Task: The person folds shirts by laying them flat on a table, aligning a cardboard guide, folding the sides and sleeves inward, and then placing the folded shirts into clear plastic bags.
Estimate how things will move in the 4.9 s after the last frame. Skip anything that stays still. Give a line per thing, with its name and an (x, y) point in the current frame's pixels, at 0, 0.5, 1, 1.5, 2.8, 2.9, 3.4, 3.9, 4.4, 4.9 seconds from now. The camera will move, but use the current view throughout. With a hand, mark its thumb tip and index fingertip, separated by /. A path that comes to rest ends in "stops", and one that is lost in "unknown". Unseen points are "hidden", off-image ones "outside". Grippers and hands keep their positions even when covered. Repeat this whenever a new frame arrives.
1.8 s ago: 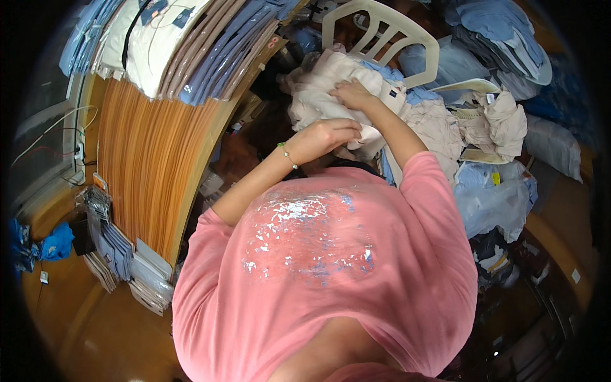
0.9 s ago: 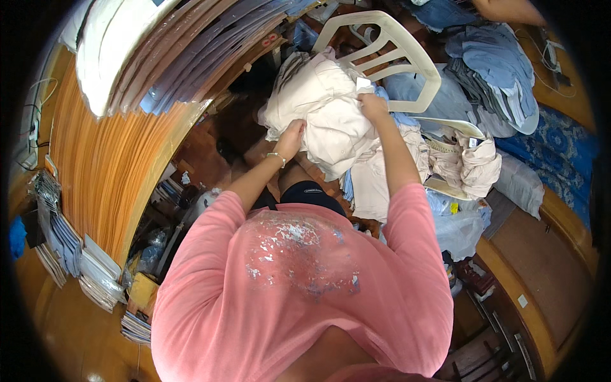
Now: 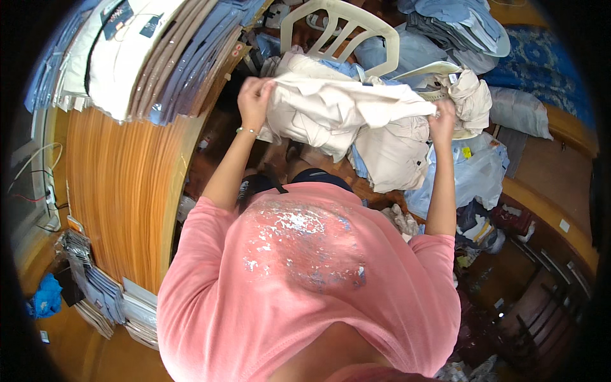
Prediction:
cream long-sleeved shirt: (339, 107) (335, 108) (369, 90) (438, 23) (46, 100) (41, 124) (110, 195) (111, 197) (118, 191) (119, 193)
left hand: (274, 87)/(272, 85) (275, 89)/(275, 81) (308, 28)/(320, 24) (308, 17)/(324, 4) unknown
right hand: (428, 112)/(429, 108) (421, 115)/(427, 112) (485, 137)/(487, 131) (496, 168)/(499, 163) unknown

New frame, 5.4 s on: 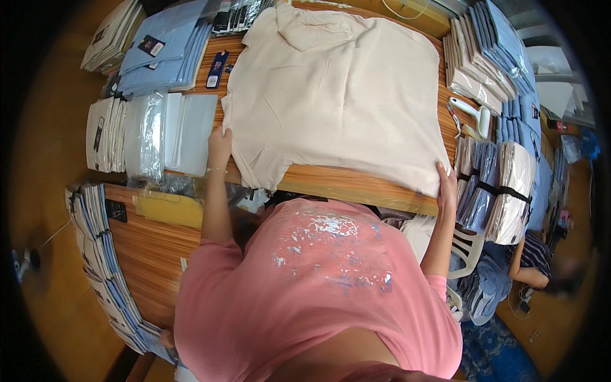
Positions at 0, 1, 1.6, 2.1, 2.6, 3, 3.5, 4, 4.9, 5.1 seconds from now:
clear plastic bag of dark tags: (239, 14) (249, 6) outside outside outside outside (250, 10) stops
left hand: (231, 131)/(227, 127) (246, 25)/(221, 31) (256, 12)/(239, 15) (248, 12)/(236, 10) (242, 30)/(242, 25) (206, 10)/(212, 7) (195, 36)/(185, 38) (245, 33)/(239, 36) (255, 53)/(253, 41) (262, 86)/(262, 70)
right hand: (439, 164)/(438, 159) outside outside outside (319, 21)/(326, 4) (358, 61)/(356, 53) (420, 87)/(419, 82) (427, 69)/(431, 60) (416, 87)/(424, 73) (424, 113)/(437, 100)

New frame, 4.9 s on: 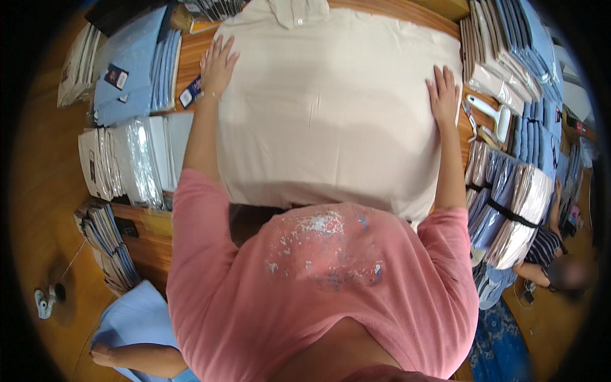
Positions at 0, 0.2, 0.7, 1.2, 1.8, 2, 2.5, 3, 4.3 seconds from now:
cream long-sleeved shirt: (334, 110) (323, 123) (323, 123) (323, 123) (323, 123) (323, 123) (323, 123) (323, 123) (343, 106)
thin pale folding guide sheet: (180, 145) (180, 145) (180, 145) (170, 166) (303, 101) (271, 102) (265, 107) (267, 109) (304, 92)
left hand: (236, 54)/(232, 39) (247, 94)/(244, 75) (168, 155)/(161, 148) (156, 168)/(156, 158) (215, 152)/(194, 140) (245, 152)/(233, 126) (255, 149)/(247, 133) (253, 150)/(240, 134) (297, 106)/(294, 87)
right hand: (428, 80)/(438, 65) (436, 114)/(452, 100) (419, 138)/(432, 119) (254, 154)/(226, 142) (345, 126)/(358, 105) (308, 115)/(318, 96) (308, 122)/(317, 90) (305, 126)/(312, 96) (459, 137)/(451, 131)

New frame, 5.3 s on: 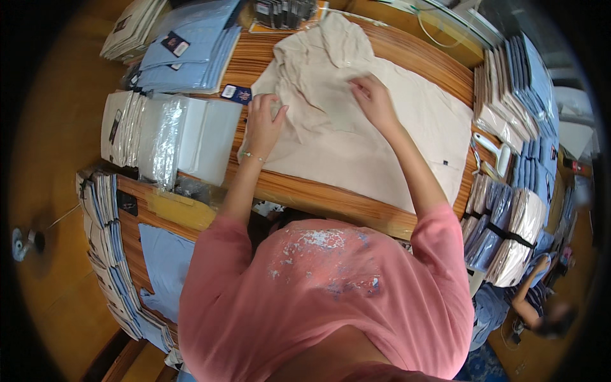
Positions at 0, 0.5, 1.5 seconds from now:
cream long-sleeved shirt: (353, 124) (326, 121) (373, 136)
left hand: (291, 109)/(280, 98) (285, 125)/(276, 113) (242, 148)/(251, 145)
right hand: (353, 88)/(350, 82) (351, 8)/(349, 7) (417, 191)/(412, 186)

